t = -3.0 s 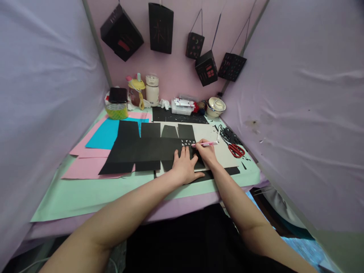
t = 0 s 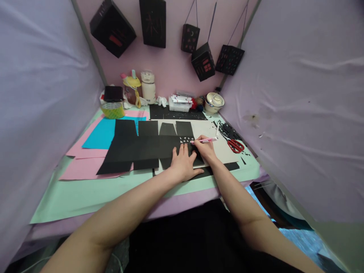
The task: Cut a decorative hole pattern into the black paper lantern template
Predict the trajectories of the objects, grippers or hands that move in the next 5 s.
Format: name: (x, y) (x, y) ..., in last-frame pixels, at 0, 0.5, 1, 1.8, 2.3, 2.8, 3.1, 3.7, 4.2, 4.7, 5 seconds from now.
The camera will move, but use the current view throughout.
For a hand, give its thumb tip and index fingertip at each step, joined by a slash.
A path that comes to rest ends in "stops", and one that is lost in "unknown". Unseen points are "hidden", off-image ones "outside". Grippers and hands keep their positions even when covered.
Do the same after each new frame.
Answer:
pink craft knife: (203, 140) (203, 141) (203, 140) (199, 134) (200, 135) stops

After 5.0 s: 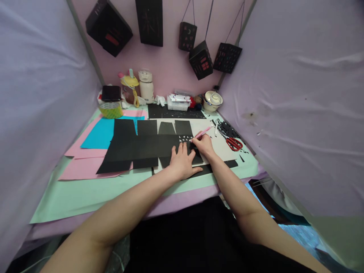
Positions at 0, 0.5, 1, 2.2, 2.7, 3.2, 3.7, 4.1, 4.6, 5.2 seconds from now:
pink craft knife: (200, 134) (200, 134) (200, 134) (200, 135) (200, 134) (201, 134) (201, 137) (203, 140) (205, 137) (196, 140)
right hand: (193, 139)/(195, 141) (192, 140)/(193, 141) (192, 140)/(193, 141) (192, 140)/(194, 141) (192, 140)/(193, 141) (193, 139)/(196, 141) (192, 141)/(195, 142) (193, 141)/(195, 143) (197, 135)/(195, 133) (190, 140)/(187, 136)

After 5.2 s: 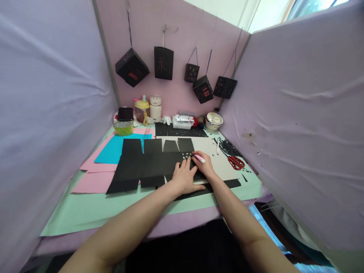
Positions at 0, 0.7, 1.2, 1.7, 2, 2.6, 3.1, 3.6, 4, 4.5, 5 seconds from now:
pink craft knife: (199, 158) (223, 153) (230, 155) (214, 156) (212, 156) (214, 157) (216, 157) (214, 154) (214, 154) (209, 151) (208, 153)
left hand: (206, 188)/(197, 168) (206, 188)/(197, 167) (206, 184)/(204, 176) (204, 183)/(205, 168) (204, 183)/(204, 167) (205, 183)/(203, 170) (205, 183)/(203, 172) (205, 184)/(201, 173) (206, 186)/(202, 170) stops
right hand: (194, 157)/(191, 154) (217, 147)/(216, 145) (224, 148)/(223, 146) (210, 151)/(208, 148) (210, 149)/(208, 146) (209, 150)/(207, 147) (208, 153)/(206, 153) (207, 153)/(206, 154) (207, 153)/(207, 155) (203, 152)/(205, 155) (201, 154)/(203, 157)

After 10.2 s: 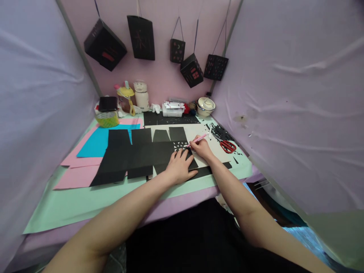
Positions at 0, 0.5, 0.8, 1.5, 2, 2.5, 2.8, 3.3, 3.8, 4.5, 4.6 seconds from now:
pink craft knife: (198, 140) (199, 140) (198, 139) (199, 140) (198, 140) (199, 140) (199, 140) (198, 139) (199, 142) (200, 148) (200, 148)

